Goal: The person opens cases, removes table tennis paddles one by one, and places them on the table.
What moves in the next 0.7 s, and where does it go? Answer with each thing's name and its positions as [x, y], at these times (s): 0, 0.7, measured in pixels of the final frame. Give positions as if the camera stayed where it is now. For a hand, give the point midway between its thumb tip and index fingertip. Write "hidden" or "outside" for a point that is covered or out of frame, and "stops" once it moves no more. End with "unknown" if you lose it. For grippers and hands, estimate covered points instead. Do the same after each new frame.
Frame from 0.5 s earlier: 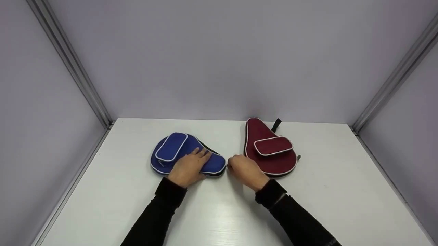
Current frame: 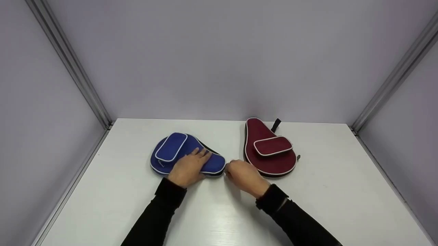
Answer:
right hand: [229, 173] [218, 177]

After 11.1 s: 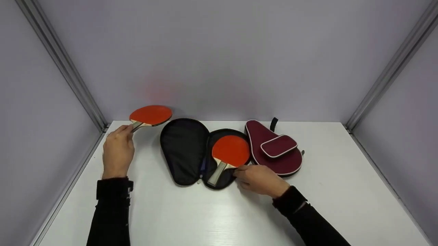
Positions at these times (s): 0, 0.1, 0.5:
red table tennis paddle: hidden [144, 118] [131, 126]

